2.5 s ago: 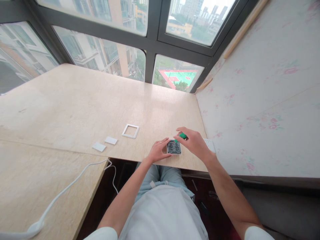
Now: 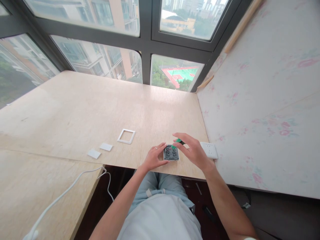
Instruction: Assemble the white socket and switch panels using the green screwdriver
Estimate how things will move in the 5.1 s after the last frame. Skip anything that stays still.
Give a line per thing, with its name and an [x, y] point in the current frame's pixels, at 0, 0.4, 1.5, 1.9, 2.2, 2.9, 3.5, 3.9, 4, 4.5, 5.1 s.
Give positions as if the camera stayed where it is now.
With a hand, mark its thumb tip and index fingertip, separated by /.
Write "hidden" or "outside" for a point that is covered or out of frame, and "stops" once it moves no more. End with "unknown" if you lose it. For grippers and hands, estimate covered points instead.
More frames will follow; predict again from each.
green screwdriver: [178, 141] [176, 144] [178, 144] [176, 140] [176, 140] [178, 143] [191, 136] [185, 143] stops
left hand: [169, 162]/[168, 144] [169, 162]/[167, 144] [169, 163]/[167, 144] [169, 162]/[167, 144] [169, 162]/[167, 145] [169, 162]/[167, 145] [168, 161]/[168, 147] [168, 161]/[169, 149] [168, 161]/[168, 149] [169, 161]/[167, 145] [145, 146]/[142, 139]
right hand: [176, 143]/[172, 135] [178, 145]/[168, 136] [175, 145]/[170, 138] [173, 142]/[171, 138] [173, 143]/[172, 137] [168, 143]/[182, 144] [189, 139]/[195, 137] [184, 147]/[190, 146] [185, 147]/[190, 146] [184, 147]/[187, 144] [184, 148]/[187, 143]

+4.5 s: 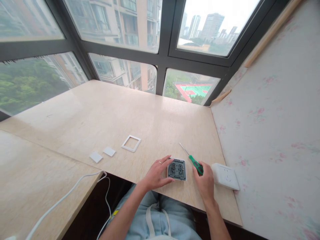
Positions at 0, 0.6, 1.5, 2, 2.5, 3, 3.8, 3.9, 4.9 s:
small white rocker plate: [109, 151] [109, 151] [109, 151] [113, 151] [157, 155] [180, 166] stops
left hand: [174, 181]/[173, 159] [149, 157]/[147, 148] [104, 154]/[114, 143] [111, 155]/[117, 145] [159, 162]/[159, 151] [181, 168]/[183, 161] [185, 176]/[186, 163] [185, 175]/[186, 163] [185, 175]/[183, 164]
right hand: [195, 166]/[198, 163] [195, 167]/[198, 162] [196, 169]/[199, 163] [196, 170]/[201, 163] [195, 173]/[199, 165] [192, 175]/[195, 166] [192, 175]/[194, 166] [192, 175]/[193, 166] [190, 174]/[190, 167]

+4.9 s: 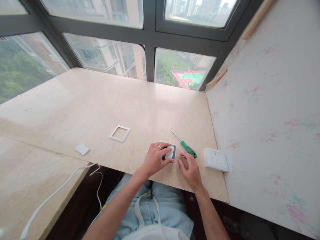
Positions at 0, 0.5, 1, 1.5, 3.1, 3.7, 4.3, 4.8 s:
left hand: [175, 161]/[172, 151] [175, 161]/[173, 150] [175, 161]/[173, 151] [173, 160]/[173, 153] [169, 166]/[173, 153] [167, 164]/[161, 145] unknown
right hand: [180, 160]/[180, 154] [180, 160]/[180, 154] [180, 160]/[179, 155] [180, 160]/[179, 155] [175, 163]/[176, 153] [164, 157]/[161, 153] [86, 159]/[74, 148] [81, 162]/[76, 146]

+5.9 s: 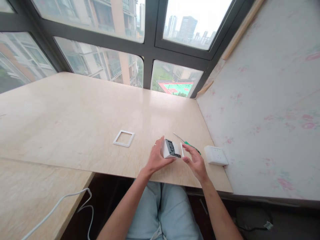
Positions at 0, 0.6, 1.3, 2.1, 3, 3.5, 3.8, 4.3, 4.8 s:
small white rocker plate: [182, 150] [176, 150] [173, 150] [172, 149] [173, 151] [174, 151] hidden hidden hidden
left hand: [175, 159]/[165, 136] [176, 162]/[166, 137] [175, 162]/[167, 139] [172, 160]/[166, 140] [173, 161]/[167, 142] [170, 160]/[168, 144] [171, 160]/[168, 144] [172, 160]/[167, 144] [171, 165]/[165, 145]
right hand: [183, 157]/[183, 145] [178, 155]/[176, 144] [175, 157]/[173, 150] [173, 156]/[169, 151] [168, 161]/[170, 147] [167, 161]/[170, 146] [167, 161]/[169, 146] [166, 164]/[169, 147] [165, 165]/[169, 148]

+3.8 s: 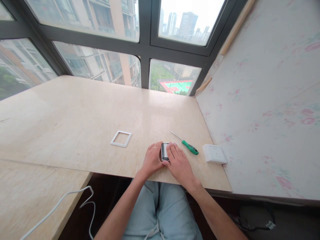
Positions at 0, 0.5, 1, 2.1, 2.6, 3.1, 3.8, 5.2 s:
switch base with dark mechanism: [168, 152] [168, 153] [167, 154] [171, 157] [172, 155] [172, 154] [174, 153] [171, 151]
white square frame: [122, 139] [122, 139] [122, 139] [121, 139] [120, 139] [144, 140] [172, 152] [170, 150]
left hand: [167, 160]/[164, 143] [169, 159]/[163, 143] [168, 164]/[162, 145] [115, 147]/[124, 130] [118, 147]/[121, 129] [142, 148]/[142, 127] [170, 162]/[174, 140] [169, 160]/[168, 140]
right hand: [163, 160]/[165, 145] [163, 163]/[165, 146] [162, 164]/[165, 147] [167, 163]/[167, 148] [168, 160]/[177, 142] [169, 161]/[177, 142] [171, 163]/[180, 141] [172, 159]/[175, 141]

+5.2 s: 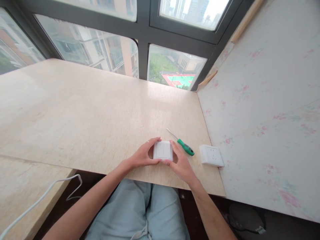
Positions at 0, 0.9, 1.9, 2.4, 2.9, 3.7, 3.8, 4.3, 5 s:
green screwdriver: [182, 144] [182, 144] [196, 131] [196, 134] [198, 134] stops
switch base with dark mechanism: [163, 152] [163, 151] [189, 150] [194, 151] stops
small white rocker plate: [160, 150] [160, 150] [186, 148] [192, 150] stops
small white rocker plate: [166, 151] [167, 151] [193, 150] [199, 151] stops
white square frame: [163, 151] [163, 151] [190, 150] [195, 151] stops
left hand: [161, 161]/[161, 138] [159, 163]/[154, 134] [185, 161]/[182, 138] [191, 161]/[188, 140] [191, 163]/[188, 140] [155, 151]/[160, 143] [152, 152]/[157, 146] [147, 157]/[148, 158] [147, 157]/[147, 158]
right hand: [165, 159]/[170, 140] [183, 155]/[183, 146] [202, 135]/[198, 132] [201, 137]/[197, 134] [202, 137]/[198, 131] [168, 154]/[164, 152] [168, 153]/[164, 151] [163, 156]/[160, 154] [163, 156]/[160, 154]

